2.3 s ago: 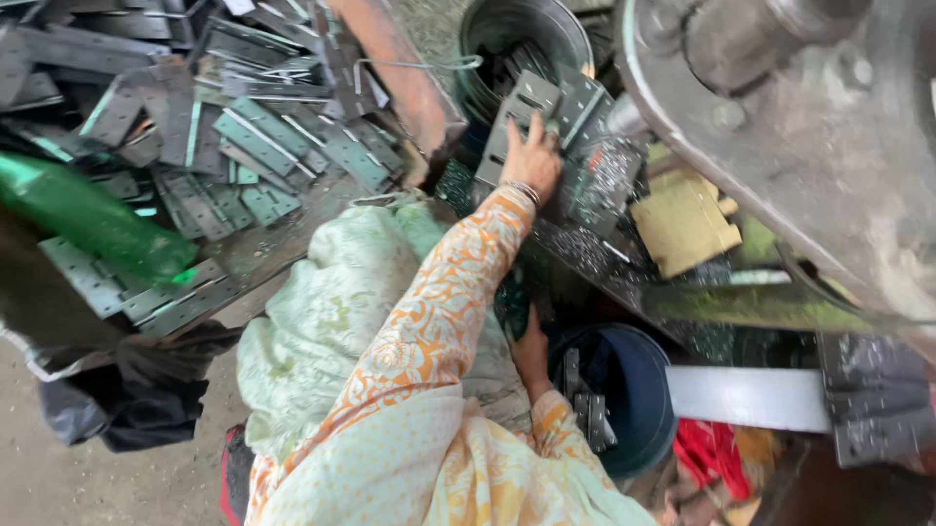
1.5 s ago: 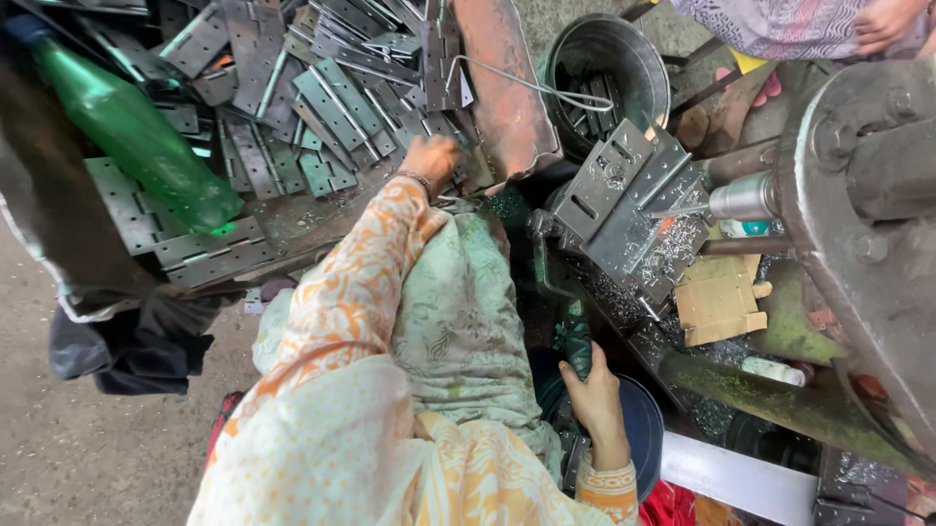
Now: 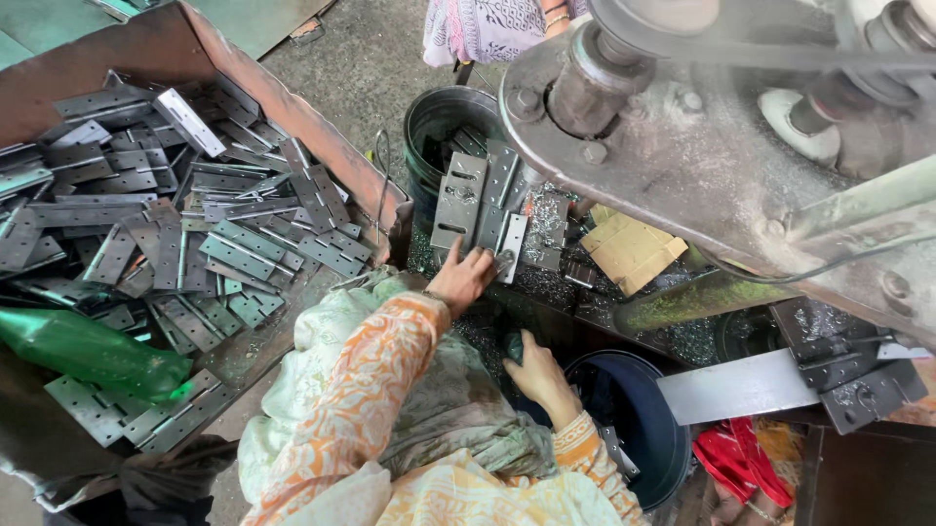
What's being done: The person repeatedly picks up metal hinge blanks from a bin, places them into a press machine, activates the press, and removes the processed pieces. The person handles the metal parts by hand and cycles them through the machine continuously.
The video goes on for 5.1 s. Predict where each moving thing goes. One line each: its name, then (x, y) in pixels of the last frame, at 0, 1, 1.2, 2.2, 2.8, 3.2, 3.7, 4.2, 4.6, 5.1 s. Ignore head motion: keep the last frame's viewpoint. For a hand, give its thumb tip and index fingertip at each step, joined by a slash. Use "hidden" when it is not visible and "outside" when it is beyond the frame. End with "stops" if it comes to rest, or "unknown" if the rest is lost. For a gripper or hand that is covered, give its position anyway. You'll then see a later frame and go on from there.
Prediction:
lever handle with dark green grip: (513, 348) (496, 352) (495, 352) (496, 344) (498, 340) (488, 354) (508, 358) (505, 355) (501, 349) (496, 355)
steel butt hinge: (502, 245) (500, 225) (499, 223) (497, 193) (506, 176) (509, 175) (499, 227) (496, 260) (546, 260) (502, 242)
left hand: (483, 282)/(501, 261) (497, 271)/(495, 247) (499, 270)/(497, 245) (494, 238)/(487, 228) (493, 219)/(490, 206) (495, 213)/(494, 199) (484, 274)/(480, 259) (479, 293)/(482, 268) (498, 258)/(500, 241) (498, 284)/(489, 252)
right hand: (506, 361)/(525, 328) (495, 371)/(516, 340) (495, 370)/(514, 338) (498, 372)/(516, 340) (499, 369)/(515, 336) (483, 376)/(506, 346) (504, 375)/(522, 339) (506, 369)/(523, 340) (561, 293)/(569, 284) (506, 302)/(507, 277)

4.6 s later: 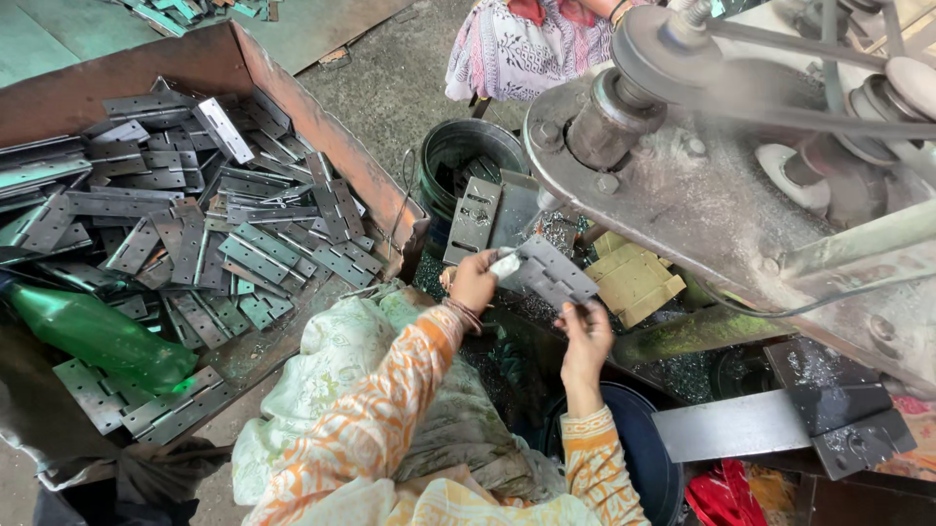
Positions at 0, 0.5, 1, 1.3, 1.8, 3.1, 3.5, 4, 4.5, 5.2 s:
steel butt hinge: (553, 273) (513, 253) (506, 246) (513, 240) (510, 236) (513, 221) (519, 201) (515, 195) stops
left hand: (509, 268)/(511, 252) (506, 293)/(499, 263) (499, 278)/(493, 263) (498, 276)/(495, 264) (504, 276)/(497, 259) (507, 265)/(502, 252) (511, 248)/(508, 236) (506, 235)/(502, 225) (503, 241)/(502, 232) (287, 260)/(253, 252)
right hand: (566, 305)/(573, 298) (513, 310)/(515, 286) (490, 386)/(510, 358) (505, 379)/(523, 349) (492, 383)/(513, 353) (490, 385)/(511, 355) (495, 382)/(516, 353) (498, 384)/(515, 353) (493, 378)/(512, 350) (501, 381)/(517, 351)

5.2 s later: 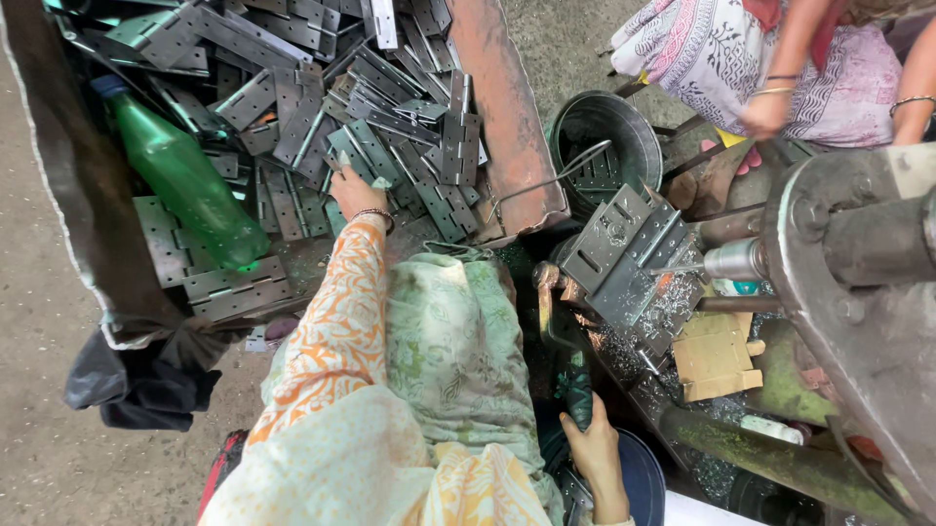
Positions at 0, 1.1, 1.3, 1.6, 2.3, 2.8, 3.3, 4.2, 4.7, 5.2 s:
lever handle with dark green grip: (576, 394) (577, 387) (578, 394) (581, 393) (565, 382) (569, 380) (554, 382) (572, 378) (557, 383) (548, 374)
steel butt hinge: (363, 155) (510, 238) (622, 310) (657, 312) (659, 282) (658, 282) (661, 284) (663, 265) (669, 261) (679, 243)
left hand: (379, 185)/(348, 163) (473, 242)/(465, 182) (565, 278)/(565, 230) (604, 317)/(613, 293) (614, 302)/(612, 286) (612, 302)/(608, 287) (616, 305)/(610, 284) (614, 296)/(609, 279) (618, 287)/(616, 270) (626, 277)/(625, 261)
right hand: (563, 414)/(588, 388) (566, 409)/(594, 385) (563, 412)/(594, 386) (569, 411)/(600, 384) (553, 405)/(584, 384) (557, 401)/(587, 377) (544, 398)/(576, 378) (559, 403)/(587, 380) (548, 399)/(580, 378) (532, 392)/(564, 375)

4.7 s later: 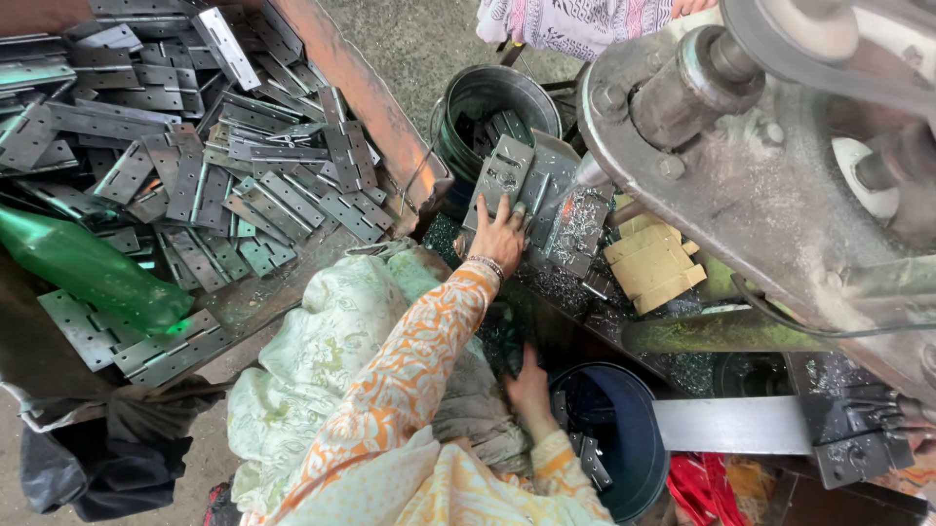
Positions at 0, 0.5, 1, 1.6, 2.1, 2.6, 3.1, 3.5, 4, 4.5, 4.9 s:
steel butt hinge: (538, 197) (542, 179) (546, 173) (537, 201) (528, 252) (582, 267) (532, 243) (531, 223) (536, 219) (537, 194) (544, 183)
left hand: (521, 238)/(518, 225) (525, 227)/(524, 213) (527, 211)/(524, 200) (521, 248)/(520, 230) (508, 287)/(514, 263) (538, 264)/(547, 248) (519, 285)/(514, 250) (514, 265)/(510, 249) (517, 258)/(511, 242) (523, 240)/(517, 225) (526, 231)/(526, 217)
right hand: (503, 365)/(527, 336) (488, 364)/(513, 338) (489, 371)/(514, 343) (513, 368)/(535, 335) (513, 373)/(535, 342) (594, 303)/(601, 295) (529, 299)/(532, 276) (510, 378)/(533, 338) (511, 372)/(533, 335) (497, 368)/(520, 336) (501, 369)/(524, 338)

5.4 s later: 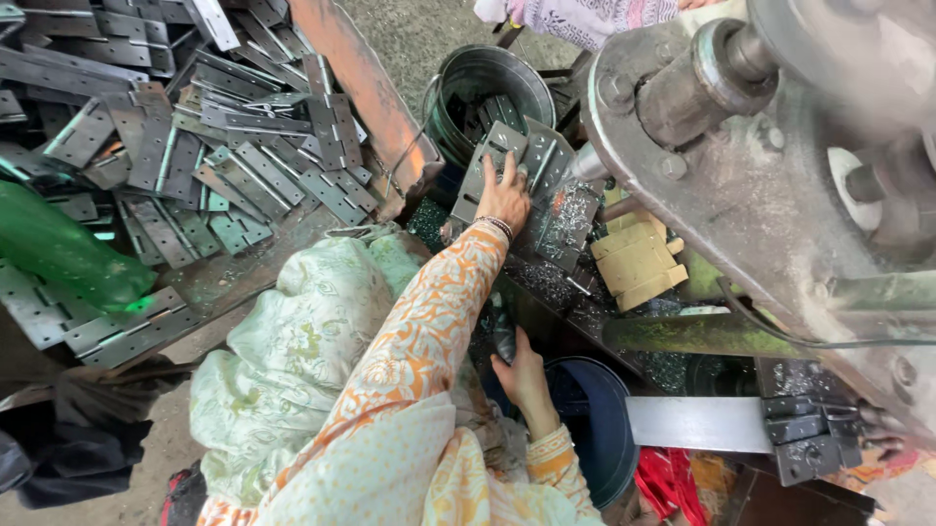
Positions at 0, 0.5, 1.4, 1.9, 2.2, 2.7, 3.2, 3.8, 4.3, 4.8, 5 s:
steel butt hinge: (260, 178) (260, 178) (241, 182) (239, 177) (393, 223) (526, 225) (519, 224) (518, 211) (519, 207) (521, 212) (518, 199)
left hand: (523, 209)/(523, 193) (518, 224)/(513, 210) (283, 209)/(245, 191) (275, 197)/(226, 167) (369, 225)/(370, 182) (515, 222)/(514, 193) (505, 265)/(506, 242) (515, 260)/(513, 233) (517, 252)/(512, 227) (513, 254)/(508, 230) (506, 245)/(500, 229)

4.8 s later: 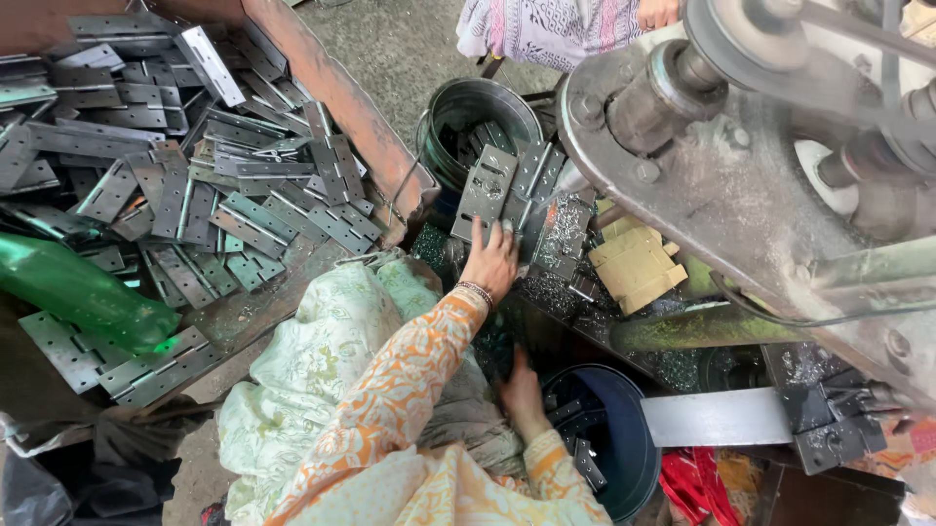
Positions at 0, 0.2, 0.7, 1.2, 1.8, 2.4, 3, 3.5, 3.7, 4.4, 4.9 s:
lever handle with dark green grip: (499, 352) (507, 334) (494, 343) (491, 348) (492, 349) (503, 349) stops
steel butt hinge: (521, 222) (516, 209) (524, 194) (527, 185) (533, 169) (524, 196) (520, 258) (572, 259) (529, 252) (520, 223) (522, 219)
left hand: (516, 263)/(509, 240) (508, 255)/(501, 240) (513, 239)/(507, 220) (516, 228)/(512, 214) (516, 210)/(513, 199) (508, 237)/(510, 214) (500, 291)/(504, 271) (524, 257)/(524, 237) (497, 254)/(492, 217) (507, 265)/(503, 245) (512, 257)/(503, 241)
right hand: (497, 370)/(517, 336) (508, 362)/(527, 328) (491, 363)/(511, 333) (486, 367)/(509, 337) (487, 368)/(508, 339) (500, 368)/(521, 336) (509, 364)/(528, 337) (583, 292)/(590, 285) (558, 286)/(562, 275) (503, 365)/(523, 341) (503, 367)/(526, 338)

